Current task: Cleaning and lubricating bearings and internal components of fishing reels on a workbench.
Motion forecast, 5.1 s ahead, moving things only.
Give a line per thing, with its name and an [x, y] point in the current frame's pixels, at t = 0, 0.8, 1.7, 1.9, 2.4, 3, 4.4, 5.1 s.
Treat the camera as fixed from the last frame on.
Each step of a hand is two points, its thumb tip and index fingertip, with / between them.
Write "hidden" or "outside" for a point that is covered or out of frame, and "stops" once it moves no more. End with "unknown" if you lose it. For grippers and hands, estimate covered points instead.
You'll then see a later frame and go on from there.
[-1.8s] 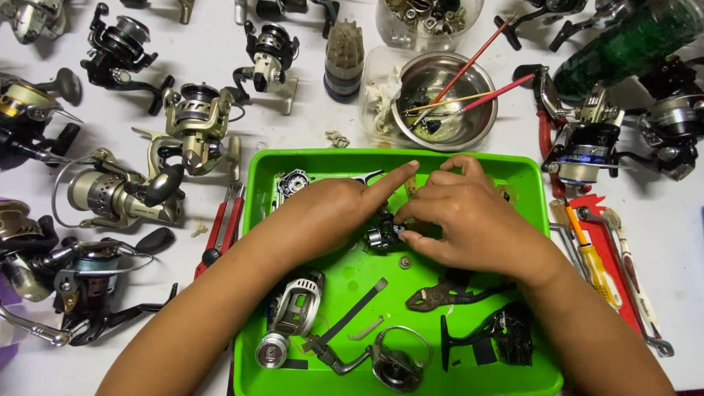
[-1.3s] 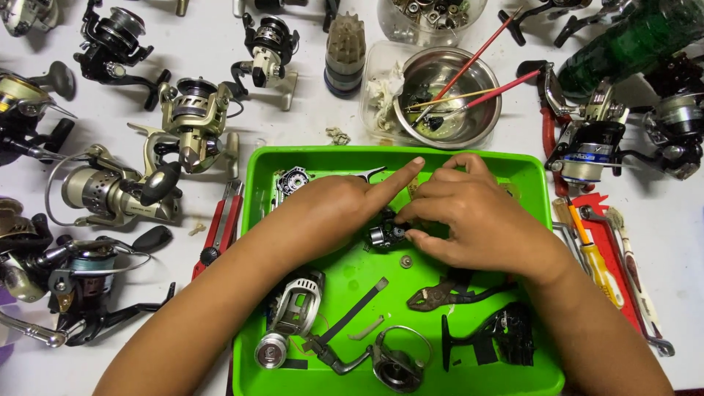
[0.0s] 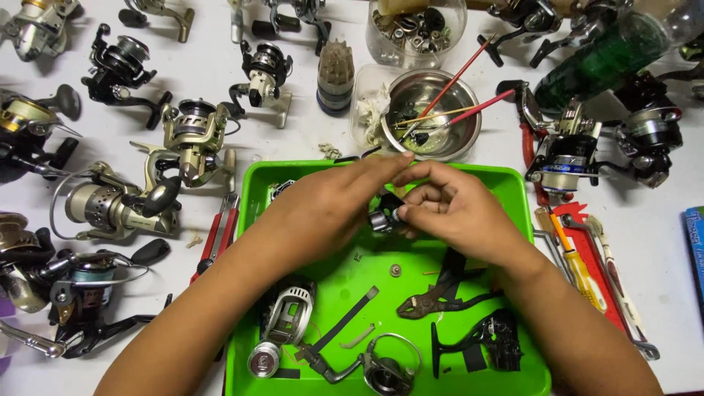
black fishing reel body: [386, 211] [397, 188] [394, 196] [394, 198] [393, 201] [393, 202] [384, 190] [331, 206]
small silver ball bearing: [397, 212] [401, 195] [397, 202] [398, 203] [396, 207] [397, 208] [386, 193] [337, 211]
left hand: [355, 206]/[403, 159] [389, 207]/[398, 187] [388, 213]/[387, 195] [388, 215]/[387, 197] [389, 219]/[388, 200] [388, 221]/[387, 202] [378, 209]/[384, 176] [328, 227]/[326, 197]
right hand: [400, 212]/[396, 187] [420, 200]/[417, 162] [416, 207]/[409, 169] [416, 209]/[409, 170] [414, 212]/[403, 174] [414, 214]/[403, 176] [423, 189]/[424, 161] [454, 143]/[454, 125]

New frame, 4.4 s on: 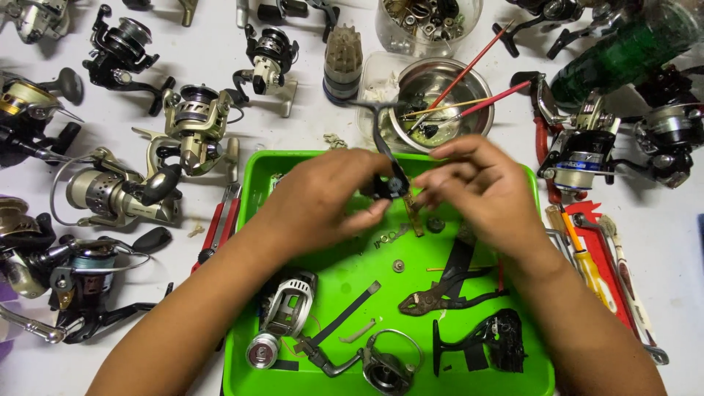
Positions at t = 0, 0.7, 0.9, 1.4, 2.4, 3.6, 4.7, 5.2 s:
black fishing reel body: [392, 181] [337, 197] stops
small silver ball bearing: [394, 185] [343, 202] [341, 201] [343, 199] hidden hidden hidden hidden
small dark ball bearing: hidden hidden hidden hidden hidden [448, 65] [430, 68] [429, 71]
left hand: [385, 201]/[393, 167] [333, 219]/[332, 188] [332, 219]/[325, 191] [324, 174]/[308, 157] [438, 62]/[448, 47] [446, 63]/[449, 51] [427, 77]/[433, 57] [428, 78]/[434, 60]
right hand: [432, 182]/[434, 152] [466, 135]/[467, 116] [441, 127]/[444, 116] [427, 123]/[433, 114] [441, 128]/[443, 128] [454, 74]/[457, 65] [469, 116]/[471, 108] [469, 117]/[470, 111]

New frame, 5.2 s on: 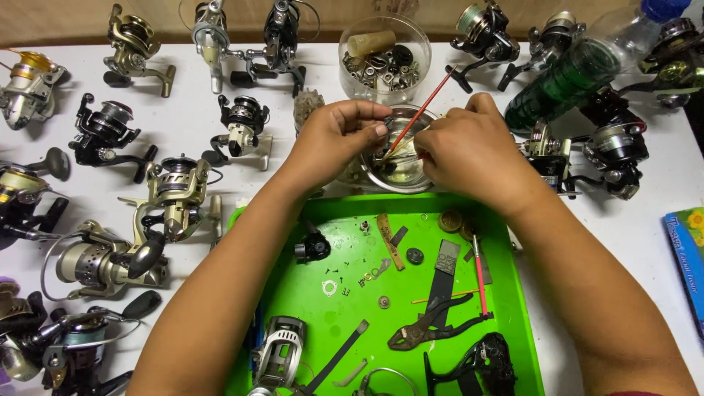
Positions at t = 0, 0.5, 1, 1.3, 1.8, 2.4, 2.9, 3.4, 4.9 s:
long orange-red paintbrush: [424, 107] [416, 117] [417, 125] [430, 130] [422, 119] [439, 115] [498, 105] [504, 117] [489, 130]
right hand: [429, 158]/[429, 152] [433, 118]/[424, 105] [424, 121]/[425, 116] [439, 132]/[424, 126] [416, 121]/[413, 94] [412, 139]/[405, 133] [440, 112]/[433, 110] [435, 121]/[430, 120] [428, 129]/[427, 126]

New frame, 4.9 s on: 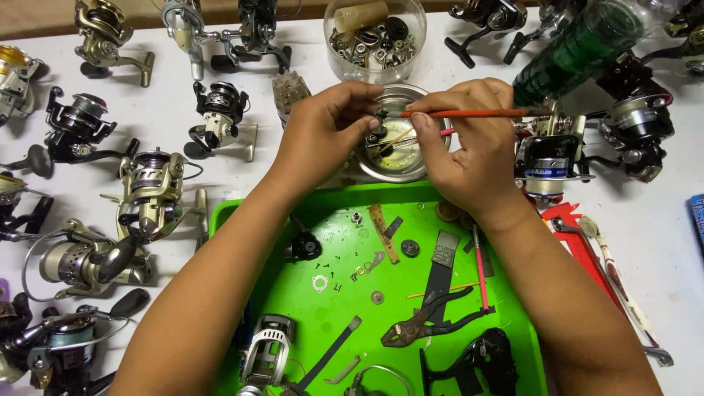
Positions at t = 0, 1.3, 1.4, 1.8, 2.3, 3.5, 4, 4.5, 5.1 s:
long orange-red paintbrush: [468, 113] [418, 116] [418, 115] [484, 98] [483, 103] [423, 108] [473, 94] [485, 101] [491, 97]
left hand: [374, 121]/[381, 89] [369, 123]/[379, 108] [371, 120]/[379, 106] [373, 128]/[377, 89] [374, 128]/[377, 87] [372, 125]/[377, 110] [374, 131]/[376, 116] [379, 128]/[378, 93] [379, 122]/[378, 91]
right hand: [413, 112]/[412, 109] [394, 144]/[392, 139] [394, 144]/[392, 140] [429, 106]/[425, 104] [425, 108]/[425, 103] [398, 140]/[398, 135] [421, 110]/[422, 106] [426, 105]/[430, 104] [426, 105]/[427, 106]

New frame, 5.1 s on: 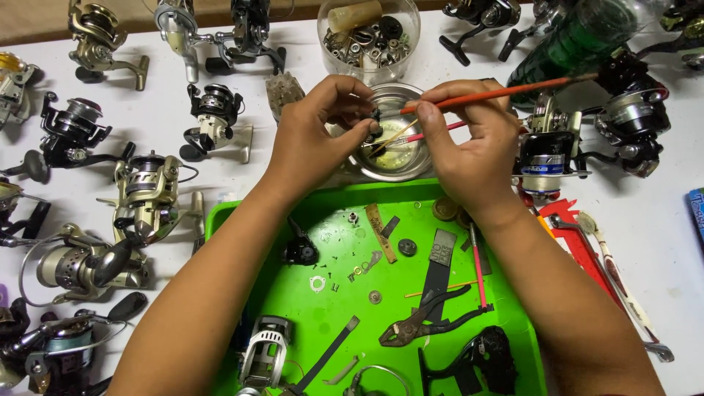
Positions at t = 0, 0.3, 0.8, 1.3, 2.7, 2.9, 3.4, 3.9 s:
long orange-red paintbrush: [484, 95] [485, 98] [487, 99] [478, 107] [473, 107] [467, 111] [461, 115] [451, 116]
right hand: [419, 104]/[421, 105] [424, 102]/[425, 103] [428, 98]/[431, 96] [418, 108]/[421, 106] [415, 109]/[418, 102] [409, 112]/[413, 106] [398, 118]/[407, 114] [393, 121]/[400, 115]

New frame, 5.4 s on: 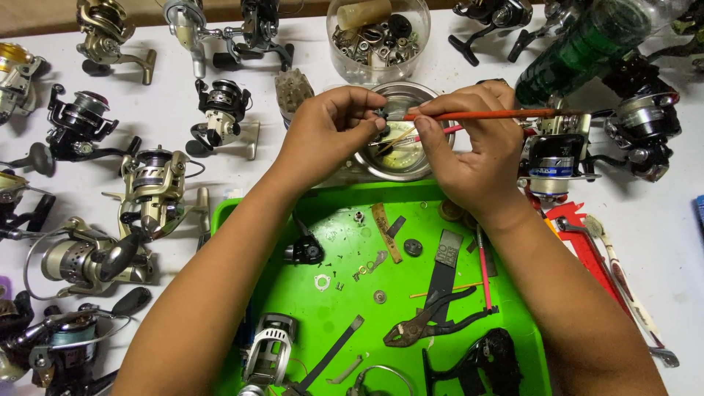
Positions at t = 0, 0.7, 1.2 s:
long orange-red paintbrush: [477, 113] [441, 89] [443, 98]
right hand: [415, 113]/[424, 109] [407, 128]/[415, 97] [427, 96]/[473, 36]

